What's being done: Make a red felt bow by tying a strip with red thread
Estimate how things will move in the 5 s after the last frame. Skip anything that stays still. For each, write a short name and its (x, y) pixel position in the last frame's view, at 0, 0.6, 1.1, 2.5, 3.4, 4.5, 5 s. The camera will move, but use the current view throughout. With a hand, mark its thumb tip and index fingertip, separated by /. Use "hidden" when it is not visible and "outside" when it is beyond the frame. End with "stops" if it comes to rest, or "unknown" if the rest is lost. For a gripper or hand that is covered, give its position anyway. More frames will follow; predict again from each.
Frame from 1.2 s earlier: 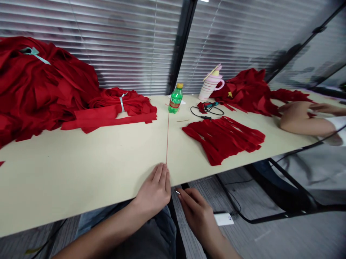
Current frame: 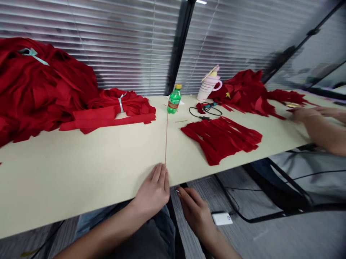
right hand: (183, 198)/(176, 190) (184, 200)/(178, 195) (178, 193)/(170, 192) (179, 193)/(179, 192) (179, 192)/(178, 193) (179, 190)/(179, 193) (182, 192)/(182, 195)

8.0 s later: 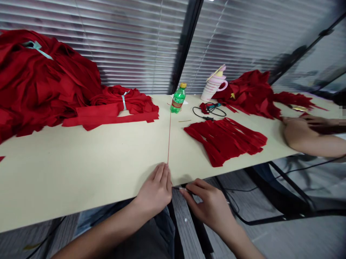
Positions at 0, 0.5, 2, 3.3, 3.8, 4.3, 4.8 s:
silver craft knife: (182, 189) (187, 187) (185, 201) (181, 144) (174, 135) (169, 129) (169, 129)
long red thread: (169, 140) (169, 140) (173, 147) (172, 132) (172, 127) stops
short red thread piece: hidden hidden (165, 204) hidden hidden hidden (87, 149)
left hand: (170, 185)/(170, 171) (171, 185)/(170, 172) (160, 205)/(157, 159) unknown
right hand: (182, 189)/(185, 194) (187, 188)/(190, 194) (167, 197)/(165, 209) (175, 130)/(183, 134) unknown

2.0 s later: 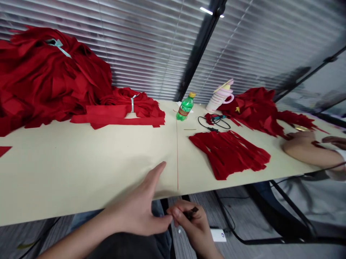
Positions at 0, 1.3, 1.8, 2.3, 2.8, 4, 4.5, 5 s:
silver craft knife: (189, 213) (187, 152) (180, 142) (175, 135) stops
long red thread: (177, 155) (176, 139) (177, 133) stops
short red thread piece: (170, 214) hidden hidden hidden (87, 139) (111, 126) (108, 127) (108, 127)
right hand: (172, 207)/(170, 219) (183, 138)/(190, 143) unknown

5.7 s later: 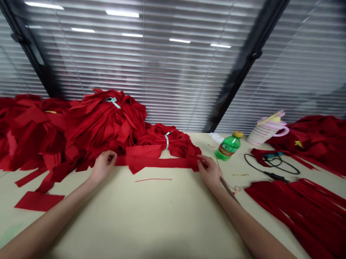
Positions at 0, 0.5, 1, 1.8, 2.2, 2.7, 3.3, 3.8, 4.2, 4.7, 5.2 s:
red felt strip: (158, 163) (155, 162) (158, 162) (160, 163) (165, 161) (168, 167) (167, 166) (166, 164) (176, 174) (175, 168) (175, 168)
left hand: (118, 155)/(116, 154) (114, 155)/(114, 153) (116, 159)/(114, 159) (120, 162)/(117, 163) (138, 140)/(135, 146) (173, 142)/(171, 147) (178, 150)/(177, 150) (170, 148)/(170, 147) (174, 149)/(171, 160) stops
right hand: (197, 157)/(198, 156) (202, 155)/(201, 155) (205, 155)/(203, 156) (204, 155)/(202, 156) (199, 141)/(201, 142) (177, 147)/(179, 147) (176, 155)/(175, 151) (175, 160)/(173, 153) (173, 153)/(176, 151) (174, 150)/(179, 155) (174, 150)/(179, 155)

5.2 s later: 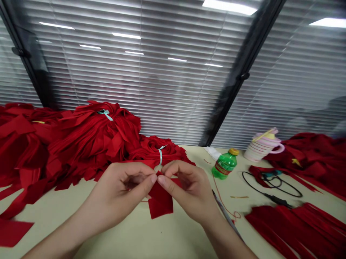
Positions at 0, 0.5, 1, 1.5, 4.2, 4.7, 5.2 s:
red felt strip: (161, 199) (156, 197) (133, 173) (136, 210) (117, 232) stops
left hand: (159, 177)/(157, 187) (150, 170)/(153, 175) unknown
right hand: (160, 177)/(166, 183) (157, 179)/(166, 189) (156, 190)/(166, 202) (165, 215)/(179, 228) (159, 242)/(156, 243) (161, 242)/(154, 244) (157, 235)/(157, 237)

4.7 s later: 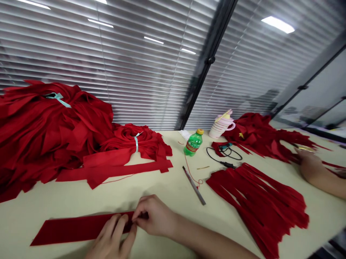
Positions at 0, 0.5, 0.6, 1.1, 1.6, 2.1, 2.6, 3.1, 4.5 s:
red felt strip: (86, 228) (85, 229) (84, 229) (89, 224) (89, 225) (89, 226) (83, 233) (69, 236) (79, 235)
left hand: (116, 244)/(134, 225) (112, 247)/(134, 228) (113, 246)/(134, 228) (113, 248)/(132, 229) (116, 246)/(131, 228) (115, 247)/(132, 227) (122, 252)/(130, 222) (31, 246)/(44, 232) (37, 257)/outside
right hand: (137, 222)/(130, 226) (133, 217)/(133, 219) (130, 215)/(134, 217) (131, 205)/(136, 208) (137, 221)/(136, 229) (137, 238)/(138, 243) (134, 224)/(135, 230) outside/(46, 239) outside

